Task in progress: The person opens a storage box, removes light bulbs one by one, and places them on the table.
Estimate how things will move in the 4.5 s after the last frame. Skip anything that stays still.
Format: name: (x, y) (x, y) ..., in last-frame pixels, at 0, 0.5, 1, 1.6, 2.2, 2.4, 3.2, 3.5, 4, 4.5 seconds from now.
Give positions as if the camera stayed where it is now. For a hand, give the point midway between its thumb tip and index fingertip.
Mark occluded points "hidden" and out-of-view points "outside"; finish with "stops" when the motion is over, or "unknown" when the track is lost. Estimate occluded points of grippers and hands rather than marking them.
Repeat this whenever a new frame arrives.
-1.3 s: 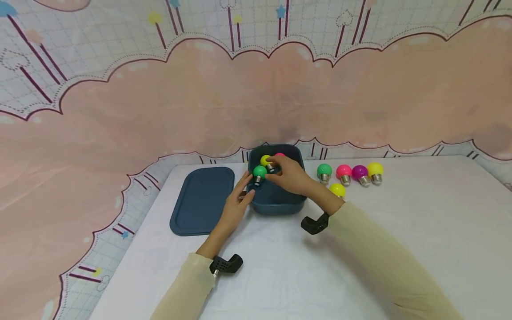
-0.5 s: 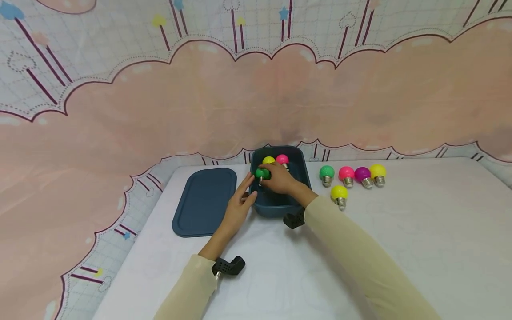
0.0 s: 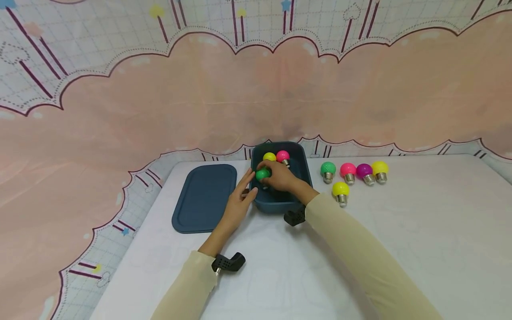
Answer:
green light bulb: (262, 176) (262, 178) (269, 169) (290, 158) (326, 161) (337, 163) (363, 179) (362, 186) (359, 192) (360, 192)
right hand: (253, 174) (254, 175) (259, 166) (281, 156) (317, 158) (328, 161) (353, 175) (351, 184) (350, 190) (350, 189)

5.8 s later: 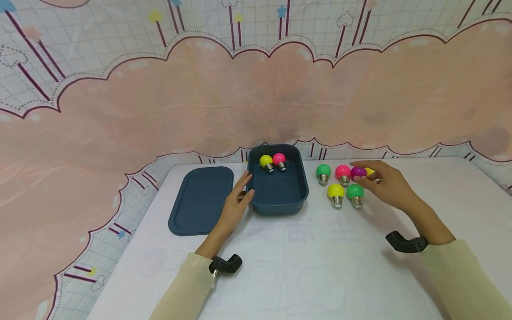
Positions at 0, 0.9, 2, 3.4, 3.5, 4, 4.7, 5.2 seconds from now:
yellow light bulb: (266, 163) (266, 163) (266, 163) (259, 171) (260, 172) (259, 174) (264, 169) (279, 160)
right hand: (347, 173) (293, 157) (258, 155) (253, 169) (252, 171) (251, 173) (254, 167) (269, 158)

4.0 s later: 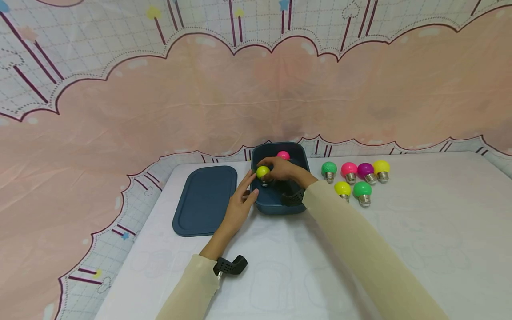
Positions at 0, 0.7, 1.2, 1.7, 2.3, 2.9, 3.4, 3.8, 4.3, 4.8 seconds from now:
yellow light bulb: (263, 173) (268, 168) (283, 158) (300, 156) (328, 155) (366, 163) (386, 175) (387, 184) (385, 192) (385, 192)
right hand: (255, 172) (258, 166) (273, 156) (290, 155) (318, 153) (355, 159) (375, 171) (375, 178) (376, 186) (375, 186)

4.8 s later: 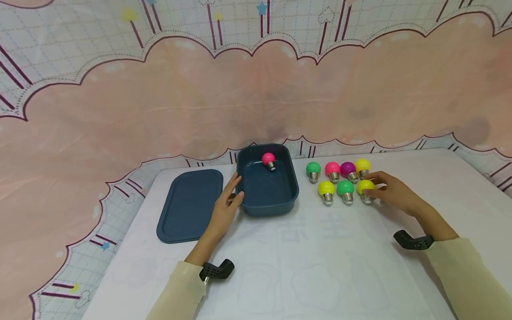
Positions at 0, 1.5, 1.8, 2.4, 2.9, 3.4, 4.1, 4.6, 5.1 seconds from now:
right hand: (357, 184) (350, 162) (332, 154) (301, 151) (279, 154) (261, 161) (258, 159) (256, 160) (253, 161)

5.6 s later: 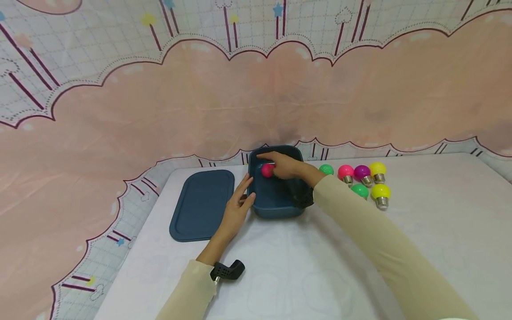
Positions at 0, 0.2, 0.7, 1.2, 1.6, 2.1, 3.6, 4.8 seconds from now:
pink light bulb: (268, 171) (265, 176) (263, 188) (267, 181) (286, 168) (320, 161) (409, 187) (399, 193)
right hand: (259, 164) (256, 172) (256, 187) (259, 179) (277, 167) (311, 158) (402, 180) (391, 188)

